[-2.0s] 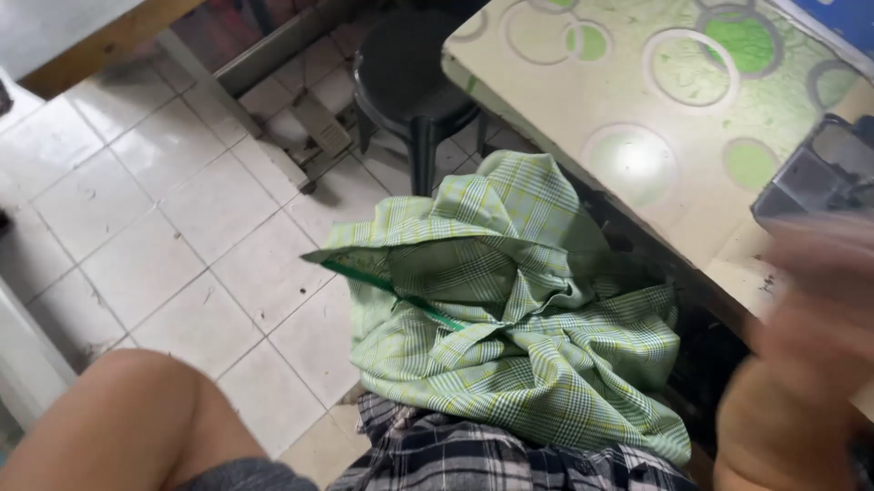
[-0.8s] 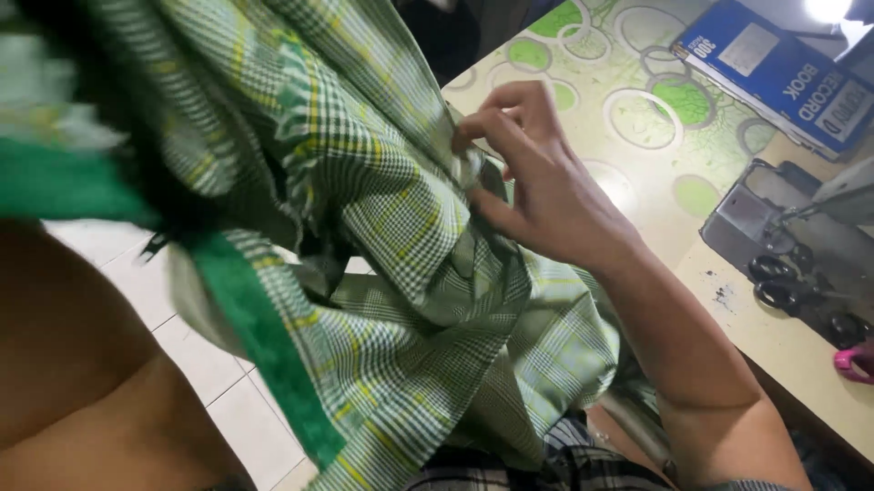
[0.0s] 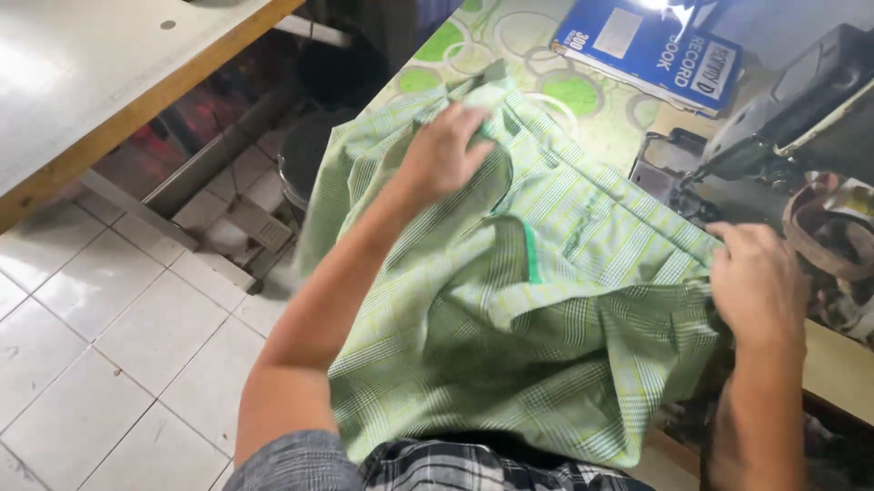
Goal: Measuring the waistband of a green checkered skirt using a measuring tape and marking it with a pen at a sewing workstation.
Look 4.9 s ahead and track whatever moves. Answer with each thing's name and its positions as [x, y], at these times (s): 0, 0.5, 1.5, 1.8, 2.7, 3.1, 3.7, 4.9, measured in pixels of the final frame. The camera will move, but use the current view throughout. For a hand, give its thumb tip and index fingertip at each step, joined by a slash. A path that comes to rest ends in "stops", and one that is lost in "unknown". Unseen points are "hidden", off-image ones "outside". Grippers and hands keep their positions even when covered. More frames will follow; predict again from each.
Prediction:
green checkered skirt: [505, 293] [503, 275] [505, 272] [506, 266] [500, 283] [498, 288] [496, 289] [499, 295]
left hand: [489, 145]/[489, 115] [475, 247]/[459, 221] [464, 235]/[457, 224] [463, 232]/[459, 229] [472, 243]/[471, 240] [486, 262]/[485, 257] [480, 339]/[475, 332] [491, 227]/[493, 218]
right hand: [722, 250]/[711, 231] [515, 382]/[478, 295] [478, 135]/[483, 128] [501, 124]/[505, 120] [483, 246]/[485, 227] [498, 243]/[493, 233] [551, 232]/[557, 224] [529, 235]/[529, 224]

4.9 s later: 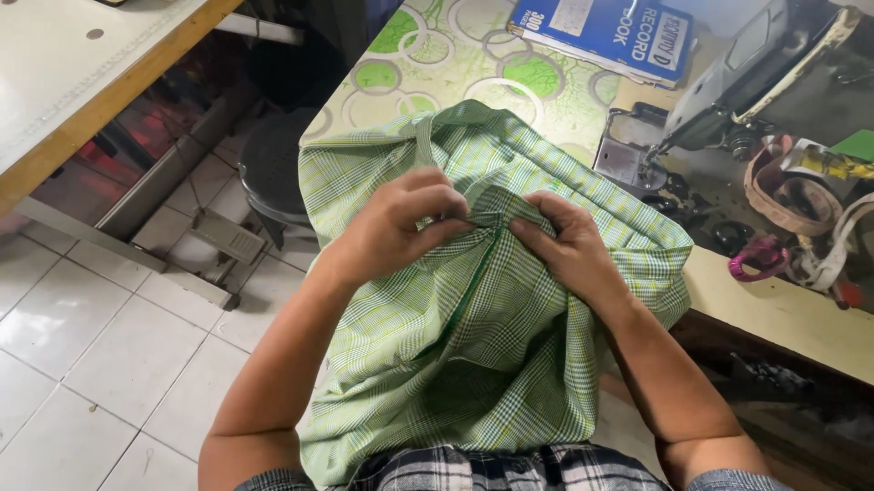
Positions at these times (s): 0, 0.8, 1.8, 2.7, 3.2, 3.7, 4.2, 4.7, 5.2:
green checkered skirt: [485, 293] [487, 293] [485, 297] [481, 294] [494, 260] [515, 242] [523, 291] [503, 310] [503, 314]
left hand: [470, 225]/[471, 215] [510, 218]/[498, 206] [516, 217]/[505, 208] [510, 215]/[502, 203] [613, 200]/[629, 184] outside outside [566, 241]/[558, 246] [521, 253]/[514, 259]
right hand: [508, 228]/[508, 216] [520, 241]/[522, 216] [520, 233]/[527, 218] [521, 222]/[521, 209] [539, 202]/[541, 192] [630, 169]/[635, 155] [610, 166]/[617, 149] [537, 214]/[542, 198] [536, 218]/[544, 207]

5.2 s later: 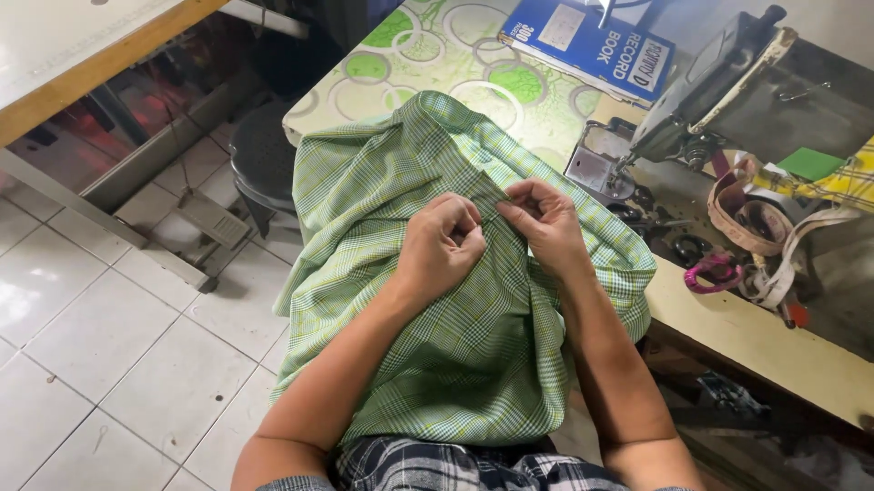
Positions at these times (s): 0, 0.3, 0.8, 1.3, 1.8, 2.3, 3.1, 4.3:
small metal pin: hidden hidden hidden hidden [485, 238] [490, 243] [503, 257] hidden
left hand: [478, 233]/[471, 238] [477, 235]/[469, 239] [484, 244]/[478, 248] [488, 245]/[483, 245] [482, 249]/[478, 247] [483, 251]/[471, 253] [494, 262]/[483, 258] [504, 269]/[491, 224]
right hand: [499, 206]/[508, 196] [496, 209]/[506, 198] [496, 214]/[507, 205] [498, 221]/[503, 214] [501, 221]/[504, 215] [509, 223]/[510, 217] [518, 244]/[517, 237] [508, 255]/[512, 240]

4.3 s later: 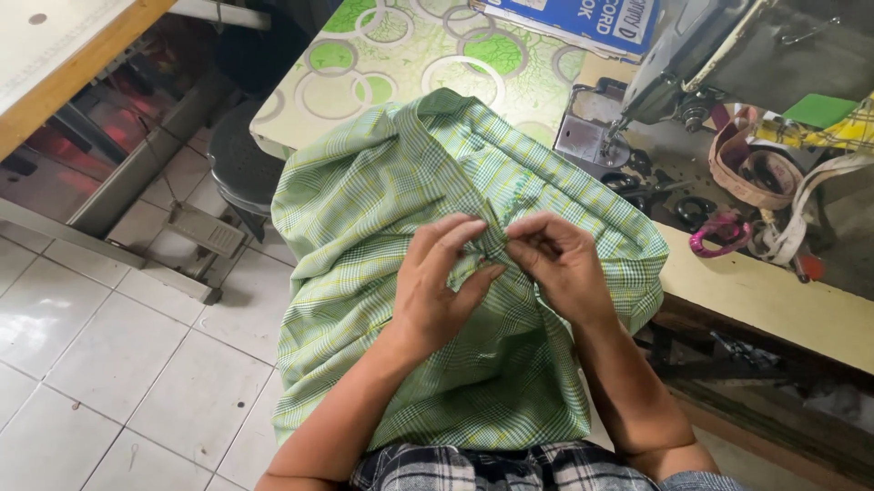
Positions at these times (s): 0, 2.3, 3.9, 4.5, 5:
green checkered skirt: [457, 293] [66, 279] [429, 323] [478, 282] [484, 273]
right hand: [502, 248]/[505, 231] [239, 23]/[253, 13] outside [653, 225]/[668, 221] [650, 228]/[656, 202]

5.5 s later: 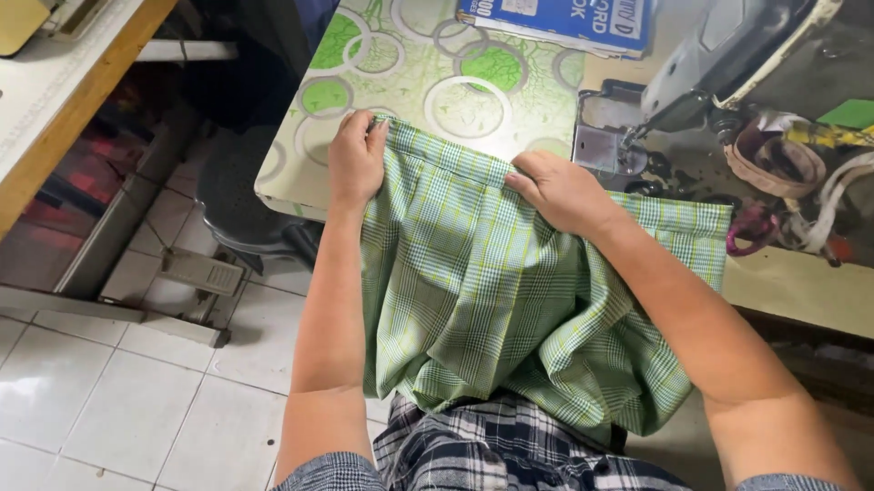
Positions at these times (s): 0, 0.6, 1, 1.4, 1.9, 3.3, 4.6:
green checkered skirt: [519, 280] [545, 327] [538, 353] [530, 315] [506, 278] [521, 265] [517, 284]
pink measuring tape: [773, 157] [773, 157] [773, 157] [773, 157] [773, 157] [815, 163] [611, 213]
left hand: [384, 121]/[379, 124] [373, 255]/[373, 241] [360, 378]/[357, 352] [315, 154]/[316, 154] [444, 146]/[453, 115] [538, 233]/[542, 190] [514, 242]/[523, 169]
right hand: [509, 175]/[513, 169] [599, 284]/[595, 272] [626, 321]/[626, 297] [692, 272]/[701, 254] [568, 194]/[589, 201] [724, 174]/[732, 140] [390, 210]/[384, 194]

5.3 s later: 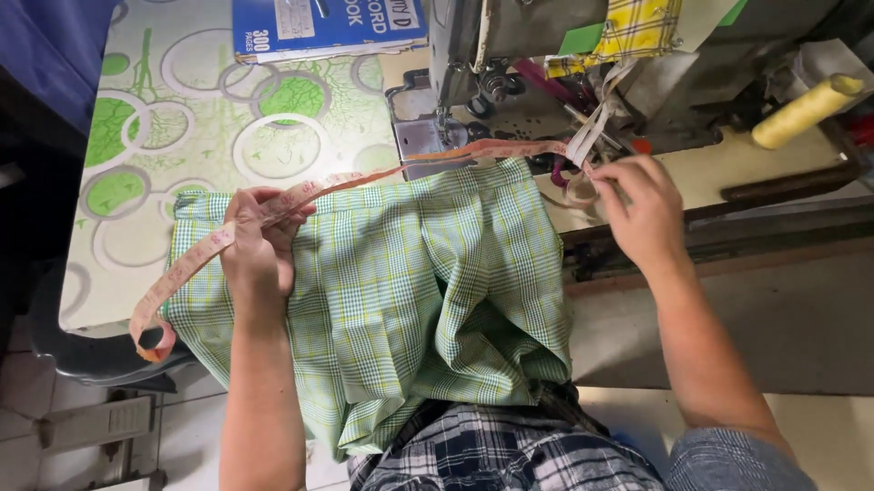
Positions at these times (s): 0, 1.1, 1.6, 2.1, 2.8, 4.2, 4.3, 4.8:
pink measuring tape: [348, 181] hidden hidden [681, 356] [638, 229] [574, 258] [568, 259] [427, 246]
left hand: [236, 195]/[270, 196] [265, 194]/[267, 189] [281, 202]/[277, 193] [294, 202]/[292, 200] [305, 209]/[301, 206] [332, 223]/[319, 197] [327, 217]/[321, 203] [297, 209]/[296, 214]

